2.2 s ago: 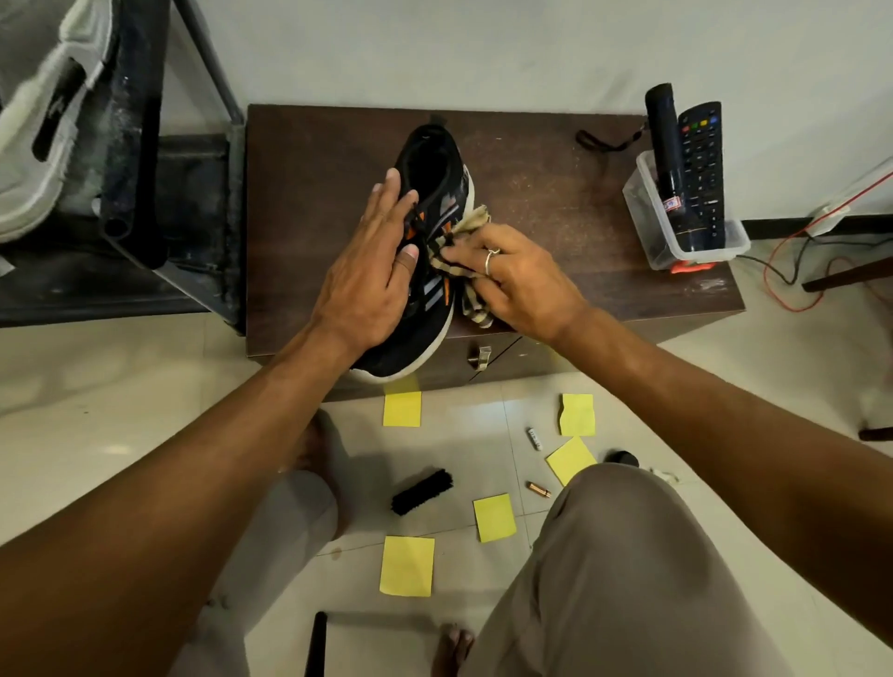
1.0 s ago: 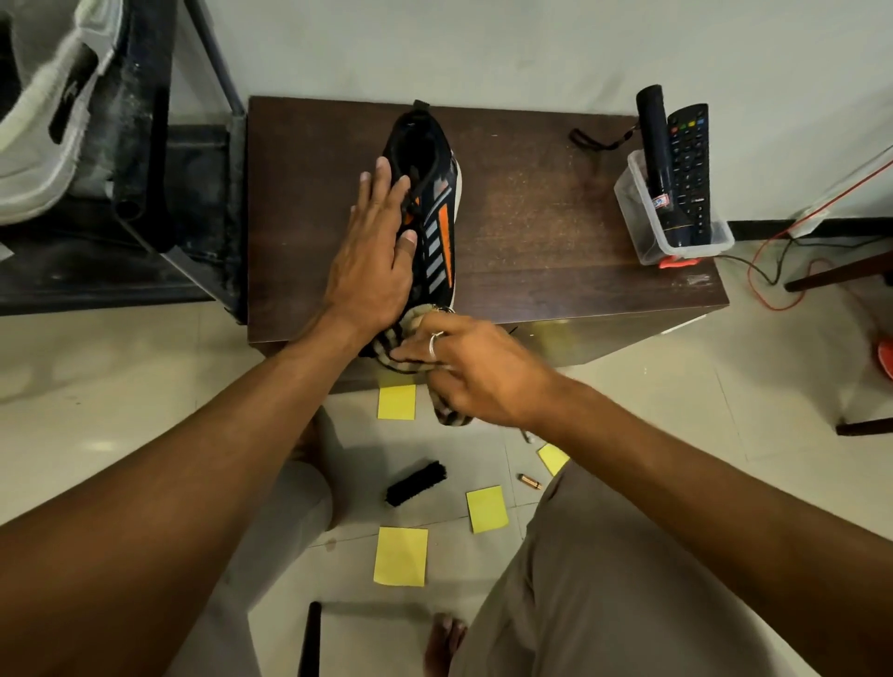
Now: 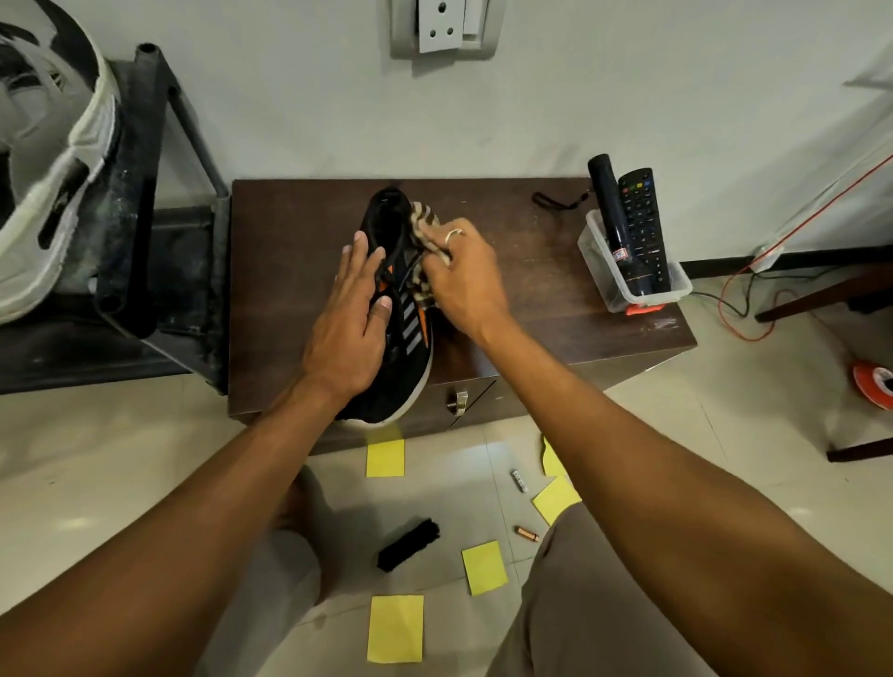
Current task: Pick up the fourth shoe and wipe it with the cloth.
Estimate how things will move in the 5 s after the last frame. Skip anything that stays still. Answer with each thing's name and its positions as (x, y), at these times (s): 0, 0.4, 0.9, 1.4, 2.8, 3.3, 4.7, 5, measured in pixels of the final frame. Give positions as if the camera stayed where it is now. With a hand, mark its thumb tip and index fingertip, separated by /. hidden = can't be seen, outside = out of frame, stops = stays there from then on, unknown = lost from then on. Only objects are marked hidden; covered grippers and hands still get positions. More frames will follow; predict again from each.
black sneaker with orange and grey stripes: (392, 310) (395, 306) (392, 307) (401, 308) (396, 318) (397, 321) (406, 323) (399, 327)
beige and black checked cloth: (426, 251) (446, 324) (424, 295) (465, 268) (418, 308) (430, 292) (444, 314) (452, 287)
left hand: (383, 296)/(378, 243) (384, 297)/(380, 243) (383, 296)/(376, 243) (428, 265)/(408, 283) (396, 273)/(394, 287) (398, 276)/(398, 291) (401, 284)/(427, 257) (402, 285)/(424, 262)
right hand: (430, 249)/(419, 234) (434, 320)/(412, 320) (427, 285)/(405, 269) (468, 250)/(456, 233) (427, 337)/(400, 327) (437, 320)/(412, 303) (466, 325)/(432, 306) (460, 308)/(438, 279)

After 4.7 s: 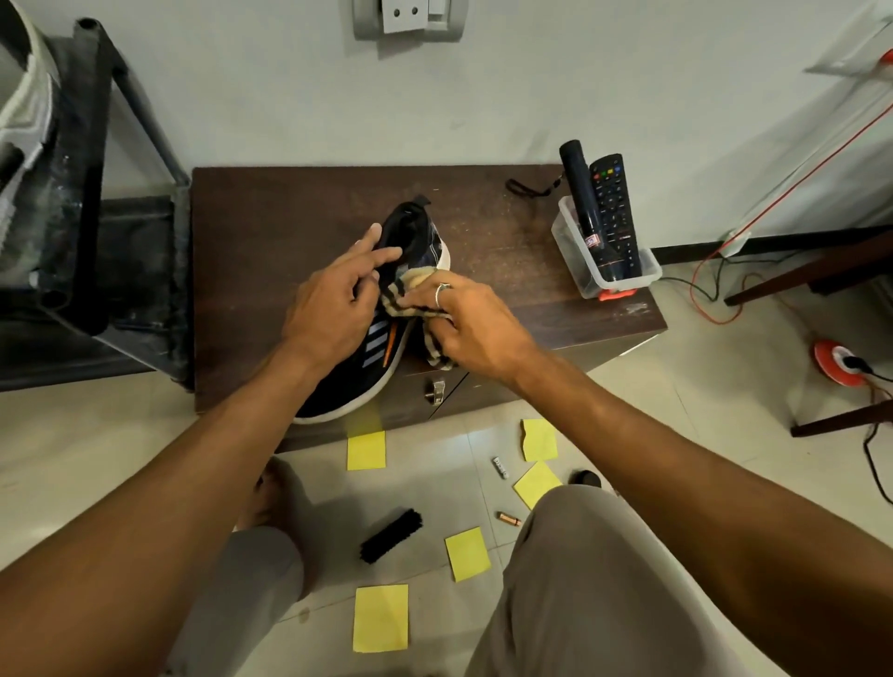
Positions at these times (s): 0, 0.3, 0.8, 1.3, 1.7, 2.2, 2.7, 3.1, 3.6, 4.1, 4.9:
black sneaker with orange and grey stripes: (377, 314) (370, 319) (373, 314) (372, 315) (372, 315) (371, 314) (370, 315) (374, 316) (325, 303) (323, 307) (325, 312)
beige and black checked cloth: (416, 304) (423, 277) (434, 254) (425, 298) (418, 281) (412, 283) (421, 269) (437, 323) (437, 302) (437, 294) (419, 338)
left hand: (371, 275)/(397, 246) (371, 276)/(394, 252) (370, 273)/(393, 248) (371, 272)/(392, 248) (374, 271)/(392, 247) (369, 271)/(387, 245) (369, 271)/(387, 242) (400, 279)/(394, 249) (403, 284)/(398, 229) (407, 307)/(398, 223) (400, 323)/(399, 224)
right hand: (438, 315)/(404, 296) (432, 298)/(409, 269) (448, 280)/(419, 254) (446, 296)/(402, 283) (436, 299)/(405, 279) (415, 309)/(392, 280) (440, 294)/(417, 263) (437, 307)/(399, 292) (452, 285)/(443, 258) (456, 298)/(447, 256) (438, 340)/(419, 320)

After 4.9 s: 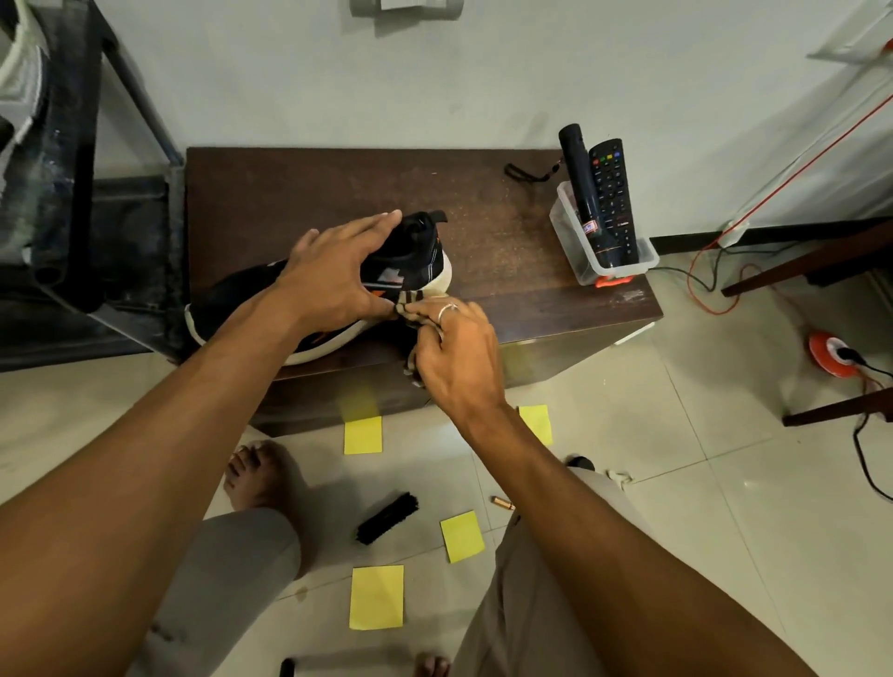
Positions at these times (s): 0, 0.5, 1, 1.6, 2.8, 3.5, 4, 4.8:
black sneaker with orange and grey stripes: (321, 293) (322, 292) (322, 291) (319, 293) (338, 237) stops
beige and black checked cloth: (416, 321) (426, 329) (431, 298) (439, 273) (432, 307) (432, 311) (434, 282) (424, 316)
left hand: (396, 306)/(396, 205) (400, 306)/(397, 204) (403, 306)/(398, 203) (401, 305)/(396, 204) (429, 271)/(425, 228) (398, 251)/(427, 229) (395, 247)/(426, 226) (397, 219)/(425, 219)
right hand: (434, 322)/(415, 303) (437, 331)/(416, 311) (442, 317)/(425, 286) (455, 304)/(441, 264) (447, 307)/(440, 265) (440, 326)/(425, 302) (444, 318)/(428, 281) (444, 329)/(423, 295)

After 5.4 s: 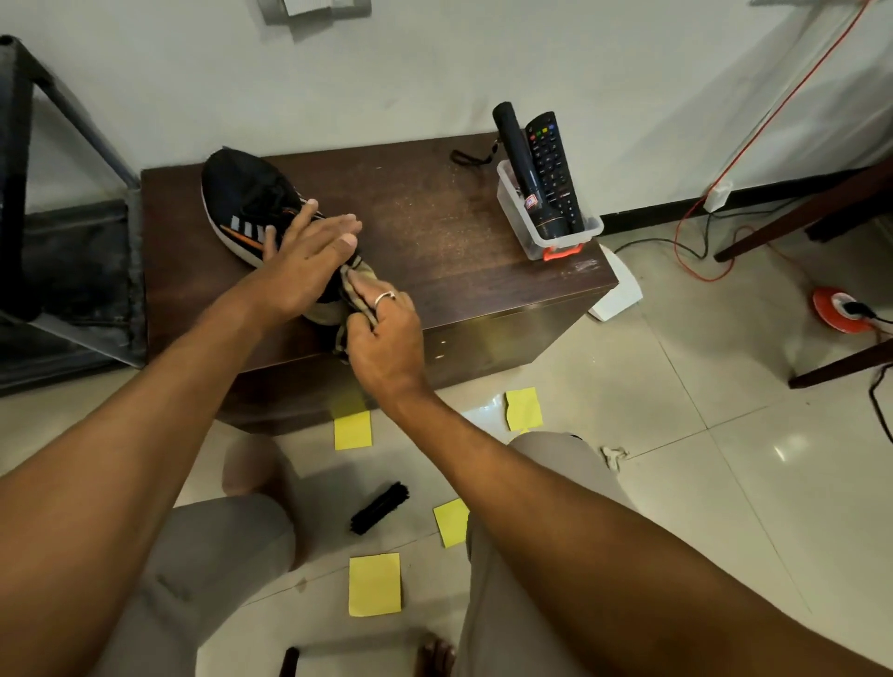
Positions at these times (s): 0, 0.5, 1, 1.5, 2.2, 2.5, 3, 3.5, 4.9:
black sneaker with orange and grey stripes: (276, 230) (344, 251) (307, 239) (309, 242) (323, 244) (322, 243) (319, 245) (318, 243) (325, 245)
beige and black checked cloth: (356, 300) (362, 290) (337, 294) (332, 292) (343, 324) (346, 292) (353, 282) (356, 295) (354, 341)
left hand: (347, 232)/(364, 226) (330, 319)/(313, 282) (301, 285)/(309, 287) (303, 293)/(320, 295) (320, 292)/(318, 272) (324, 293)/(324, 278) (330, 302)/(325, 276) (332, 307)/(325, 278) (321, 312)/(327, 275)
right hand: (361, 318)/(351, 279) (388, 281)/(370, 261) (345, 308)/(339, 282) (346, 339)/(330, 278) (366, 324)/(351, 294) (364, 294)/(344, 257) (369, 298)/(352, 260) (368, 302)/(351, 269) (366, 316)/(345, 299)

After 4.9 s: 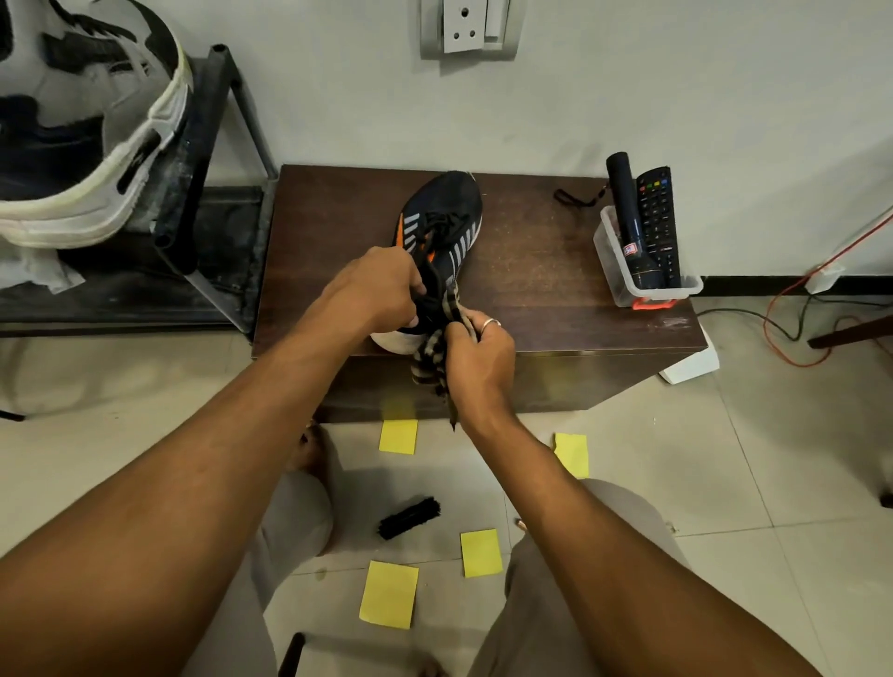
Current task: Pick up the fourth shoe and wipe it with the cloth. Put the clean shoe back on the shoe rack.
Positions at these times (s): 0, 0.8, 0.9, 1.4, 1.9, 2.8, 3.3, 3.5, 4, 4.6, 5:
black sneaker with orange and grey stripes: (430, 257) (429, 251) (437, 270) (415, 340) (219, 308) outside outside outside outside outside outside
beige and black checked cloth: (438, 349) (446, 351) (445, 368) (451, 446) (286, 450) outside outside outside outside (216, 359) (165, 372)
left hand: (413, 316)/(424, 284) (428, 336)/(414, 308) (428, 348)/(415, 326) (391, 451)/(378, 430) (0, 600)/outside unknown
right hand: (454, 329)/(438, 309) (459, 338)/(455, 314) (457, 351)/(454, 327) (469, 419)/(470, 385) (300, 399)/(227, 412) outside outside outside outside (218, 326)/(196, 316) (155, 353)/(163, 316)

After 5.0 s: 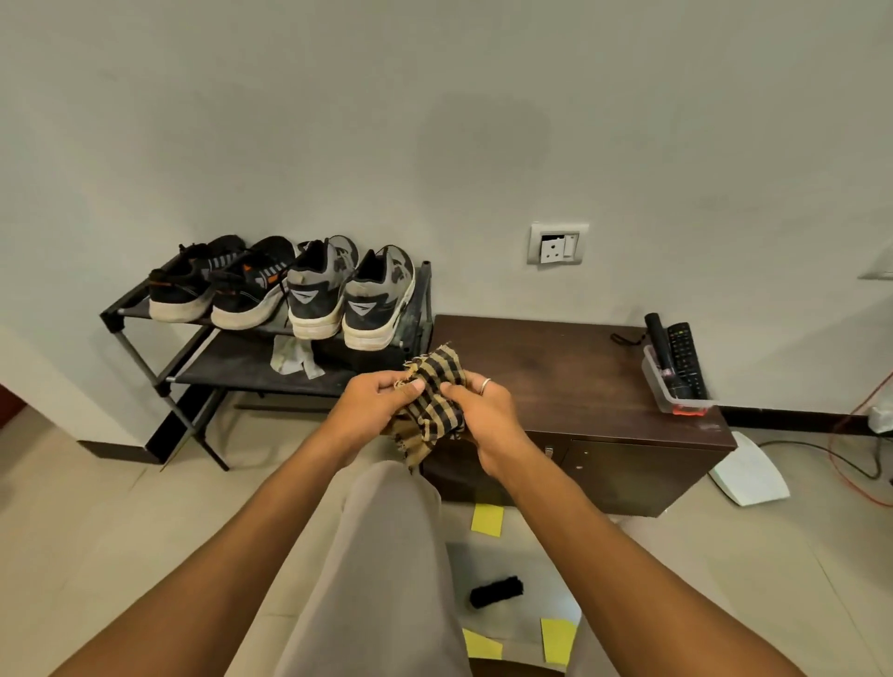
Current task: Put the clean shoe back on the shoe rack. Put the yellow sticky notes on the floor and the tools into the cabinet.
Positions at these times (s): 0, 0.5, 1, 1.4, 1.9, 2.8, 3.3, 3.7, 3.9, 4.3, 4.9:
beige and black checked cloth: (428, 401) (359, 401) (384, 381) (375, 374) stops
dark brown cabinet door with metal latch: (474, 472) (474, 472) (474, 472) (474, 472) (474, 472) (493, 479) (480, 483) (457, 512) (437, 519) (425, 514) (404, 524)
left hand: (423, 381)/(424, 376) (345, 389)/(351, 387) (364, 371)/(363, 366) (368, 381)/(369, 382) (494, 410)/(496, 415) (515, 438)/(479, 458) (514, 469)/(489, 468) (475, 509)/(467, 508) (450, 509)/(440, 510) (433, 514)/(431, 476) (465, 621)/(470, 611)
right hand: (444, 385)/(442, 374) (427, 393)/(430, 383) (463, 415)/(461, 404) (477, 411)/(476, 401) (547, 444)/(546, 448) (537, 492)/(535, 498) (543, 495)/(541, 487) (492, 552)/(495, 552) (474, 560)/(476, 556) (490, 533)/(491, 530) (487, 541)/(488, 535)

